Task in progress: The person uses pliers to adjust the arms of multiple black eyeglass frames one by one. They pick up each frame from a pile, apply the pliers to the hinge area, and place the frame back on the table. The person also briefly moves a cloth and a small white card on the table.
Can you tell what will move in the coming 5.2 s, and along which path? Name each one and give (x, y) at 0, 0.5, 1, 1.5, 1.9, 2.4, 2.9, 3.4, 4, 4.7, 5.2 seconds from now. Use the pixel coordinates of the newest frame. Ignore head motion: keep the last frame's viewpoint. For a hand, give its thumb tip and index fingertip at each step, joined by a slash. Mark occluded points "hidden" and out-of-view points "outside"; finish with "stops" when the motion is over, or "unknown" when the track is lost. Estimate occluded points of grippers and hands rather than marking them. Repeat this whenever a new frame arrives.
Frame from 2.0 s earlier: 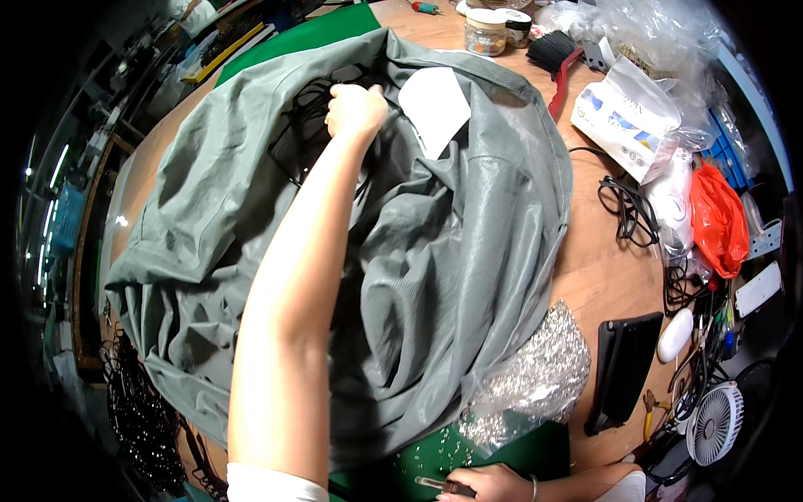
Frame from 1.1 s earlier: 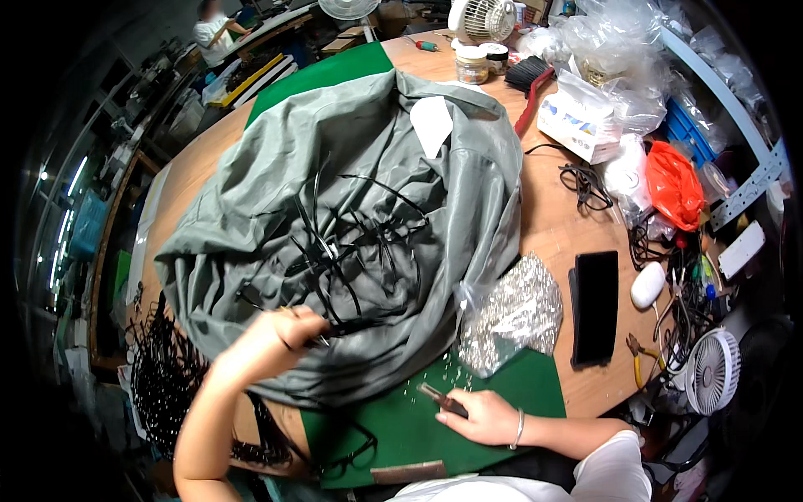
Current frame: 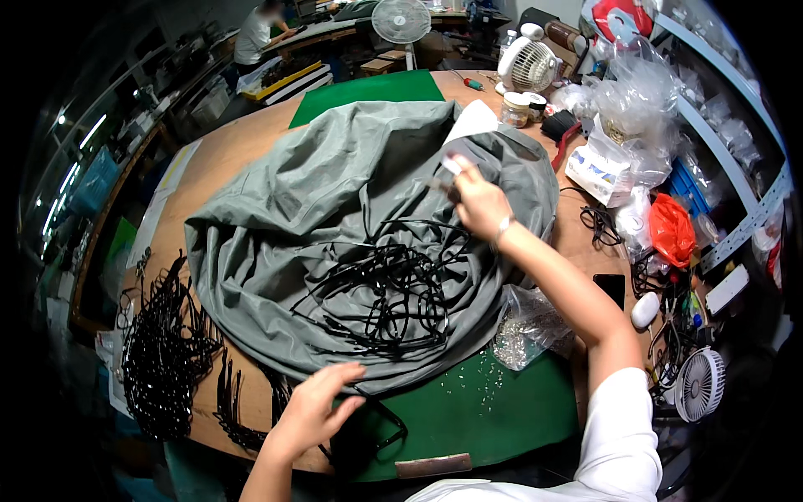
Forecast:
pliers with dark handles: (449, 188) (417, 449) (475, 446) (468, 412) (466, 411) (457, 428) (458, 425) (494, 437) (507, 391) (487, 442) (486, 432)
small white paper card: (470, 128) (380, 382) (310, 377) (217, 335) (204, 365) (184, 282) (182, 306) stops
black eyeglass frame: (376, 442) (376, 442) (376, 442) (376, 442) (376, 442) (376, 442) (376, 442) (367, 438) (404, 440) (415, 423) (422, 436)
left hand: (360, 399)/(358, 369) (353, 409)/(341, 384) (307, 413)/(295, 389) (218, 356)/(213, 348) (208, 382)/(201, 375) (182, 303)/(178, 299) (264, 365)/(251, 340) (350, 453)/(343, 450) (427, 490)/(386, 451) (454, 475)/(398, 438) (438, 486)/(398, 444)
right hand: (461, 199)/(456, 169) (438, 434)/(423, 422) (472, 450)/(454, 434) (463, 427)/(460, 419) (462, 426)/(460, 418) (448, 440)/(448, 431) (458, 439)/(457, 430) (488, 448)/(485, 441) (510, 410)/(510, 395) (465, 463)/(470, 451) (463, 455)/(469, 451)

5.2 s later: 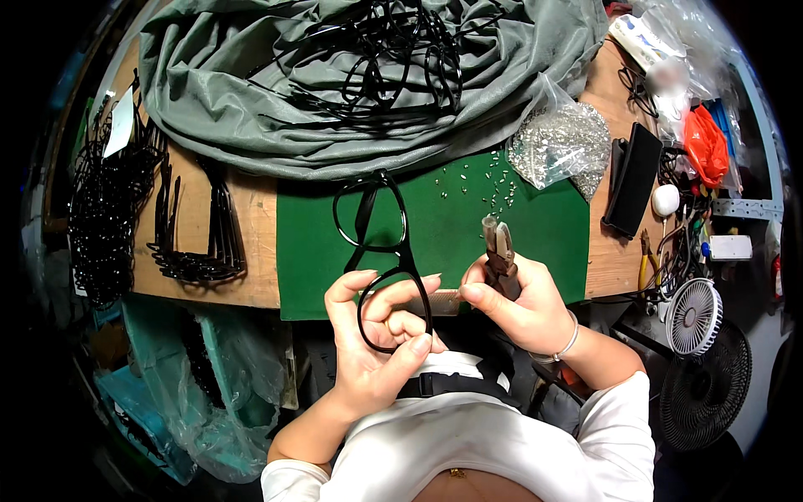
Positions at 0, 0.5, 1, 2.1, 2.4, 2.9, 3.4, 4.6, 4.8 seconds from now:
pliers with dark handles: (499, 260) (509, 242) (511, 238) (511, 247) (506, 250) (514, 256) (516, 274) (486, 224) (474, 225)
black eyeglass frame: (404, 255) (343, 258) (331, 255) (272, 245) (266, 253) stops
black eyeglass frame: hidden hidden hidden hidden (365, 85) (413, 205) (421, 214) (393, 216) (415, 216)
left hand: (426, 338)/(370, 259) (310, 272)/(334, 242) (369, 268)/(353, 222) (303, 237)/(301, 215) (381, 68)/(367, 60) (448, 306)/(363, 210) (465, 309)/(401, 240) (453, 323)/(367, 230) (461, 317)/(390, 231)
right hand: (465, 290)/(470, 287) (485, 265)/(491, 266) (488, 258)/(497, 263) (490, 267)/(495, 269) (489, 271)/(495, 271) (491, 282)/(497, 285) (473, 299)/(482, 290) (495, 243)/(497, 227) (493, 243)/(494, 226)

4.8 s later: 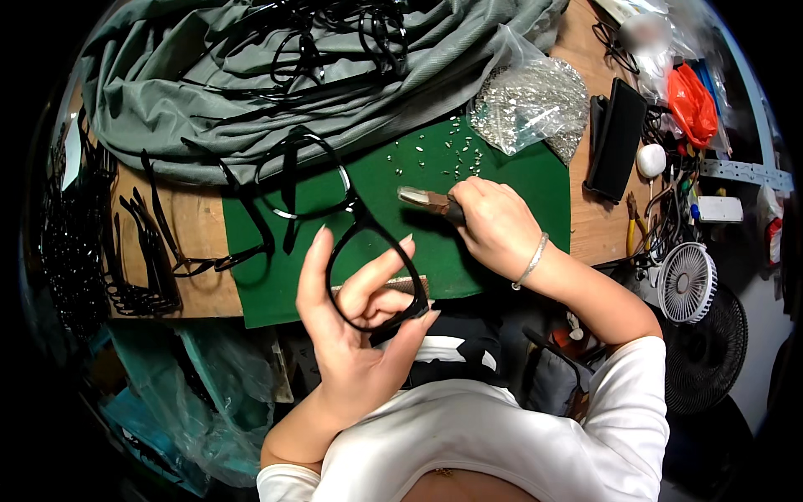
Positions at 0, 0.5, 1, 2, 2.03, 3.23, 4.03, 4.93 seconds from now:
pliers with dark handles: (438, 203) (485, 248) (460, 245) (467, 333) (467, 339) (513, 252) (455, 254) (465, 317)
black eyeglass frame: (356, 208) (356, 214) (388, 212) (360, 233) (364, 234) (355, 254) (396, 313) (411, 370)
left hand: (425, 315)/(326, 233) (439, 301)/(342, 240) (445, 319)/(361, 222) (411, 358)/(326, 239) (411, 355)/(326, 239) (392, 339)/(309, 256) (417, 336)/(389, 281) (406, 382)/(414, 322)
right hand: (461, 221)/(460, 202) (439, 291)/(444, 283) (436, 313)/(437, 307) (465, 370)/(467, 354) (462, 372)/(466, 354) (513, 275)/(515, 256) (405, 277)/(412, 273) (456, 357)/(455, 333)

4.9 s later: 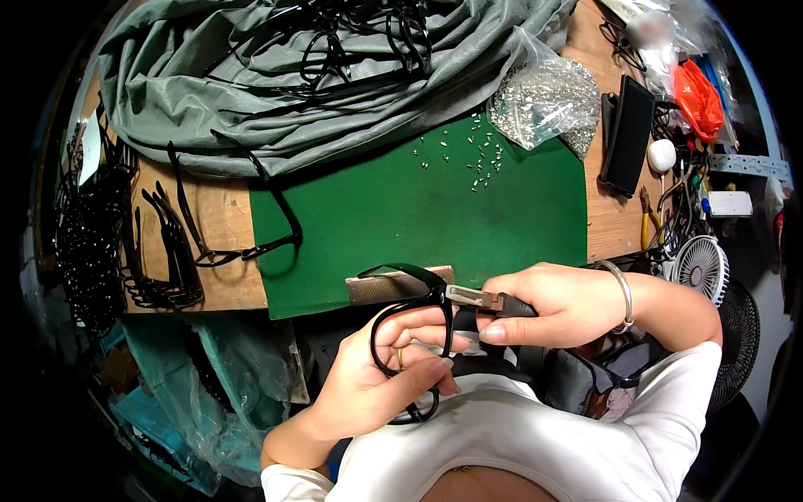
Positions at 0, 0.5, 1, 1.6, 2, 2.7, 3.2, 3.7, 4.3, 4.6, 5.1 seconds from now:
pliers with dark handles: (492, 301) (479, 296) (474, 195) (467, 201) (484, 213) (490, 227) (471, 190) (528, 251) (508, 232) (521, 276) (479, 315)
black eyeglass frame: (442, 351) (448, 357) (493, 338) (251, 248) (253, 252) (257, 259) stops
black eyeglass frame: hidden hidden hidden hidden hidden (398, 225) (400, 231) (438, 191) (443, 191) (414, 204) (420, 205)
left hand: (435, 367)/(443, 305) (444, 364)/(447, 303) (459, 378)/(488, 331) (281, 250)/(268, 224) (293, 90)/(277, 75) (427, 344)/(361, 238) (450, 344)/(341, 233) (481, 299)/(407, 204) (486, 309)/(408, 206) (460, 338)/(373, 216) (456, 328)/(380, 212)
right hand: (485, 338)/(482, 318) (479, 327)/(499, 302) (476, 244)/(439, 242) (454, 240)/(443, 234) (467, 252)/(458, 239) (510, 244)/(505, 200) (485, 212)/(491, 196) (494, 280)/(499, 268) (478, 284)/(485, 283) (506, 321)/(499, 309) (479, 347)/(499, 321)

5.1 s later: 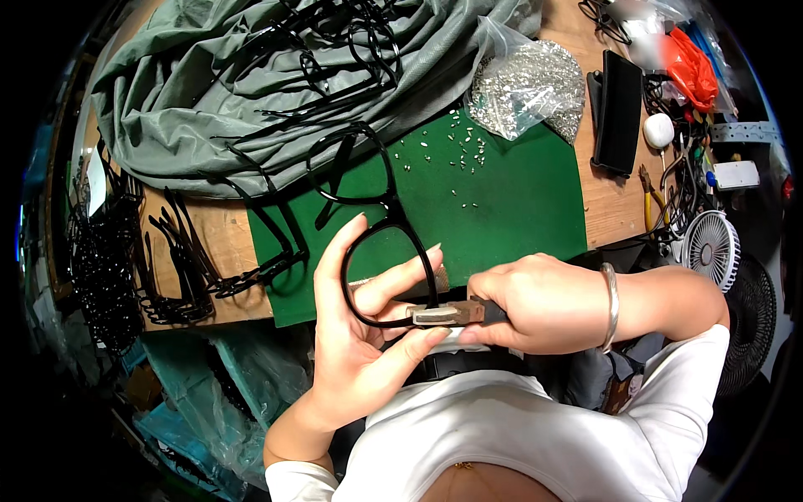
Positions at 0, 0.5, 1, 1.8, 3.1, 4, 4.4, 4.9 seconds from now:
pliers with dark handles: (465, 312) (469, 243) (468, 197) (468, 220) (464, 291) (459, 221) (479, 222) (470, 226)
black eyeglass frame: (394, 210) (399, 196) (428, 295) (440, 292) (436, 347) (257, 267) stops
left hand: (436, 327)/(353, 221) (450, 315)/(373, 210) (448, 375)/(393, 277) (448, 319)/(422, 263) (431, 356)/(432, 304) (284, 272)/(266, 231) (390, 103)/(357, 69) (191, 19)/outside
right hand: (466, 344)/(489, 317) (476, 262)/(479, 209) (483, 213)/(485, 196) (437, 257)/(447, 256) (465, 314)/(488, 284) (452, 258)/(460, 237) (471, 248)/(476, 232) (486, 237)/(480, 203)

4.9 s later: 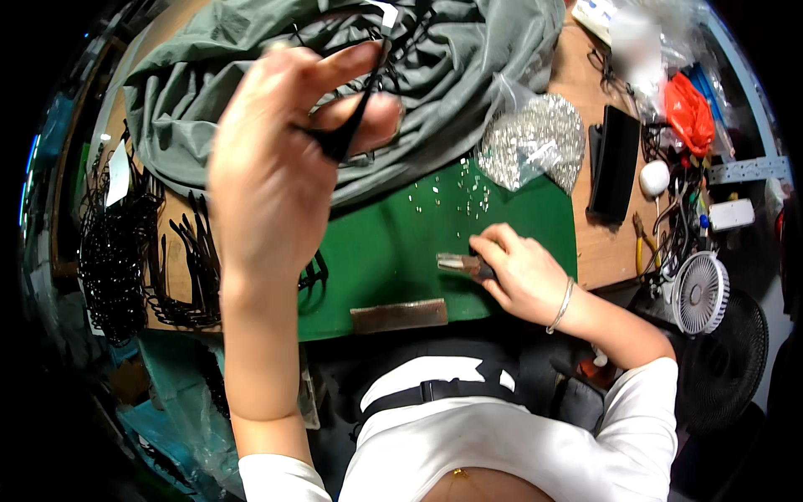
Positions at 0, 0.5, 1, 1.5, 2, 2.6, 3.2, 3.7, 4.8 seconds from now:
pliers with dark handles: (470, 266) (477, 236) (503, 258) (502, 256) (491, 330) (470, 336) (461, 290) (480, 283) (477, 260)
black eyeglass frame: (358, 107) (395, 281) (410, 240) (451, 227) (409, 245) (415, 245) (413, 240) (404, 246) (422, 312)
left hand: (258, 60)/(325, 39) (434, 365)/(356, 284) (461, 329)/(389, 248) (480, 317)/(424, 232) (440, 353)/(377, 250) (440, 347)/(383, 247) (447, 345)/(387, 250) (442, 354)/(373, 252) (431, 384)/(401, 310)
right hand: (485, 277)/(482, 246) (490, 257)/(490, 238) (485, 280)/(490, 270) (476, 300)/(481, 299) (480, 358)/(480, 346) (475, 364)/(485, 347) (447, 323)/(445, 321) (463, 329)/(465, 326) (477, 277)/(484, 262)

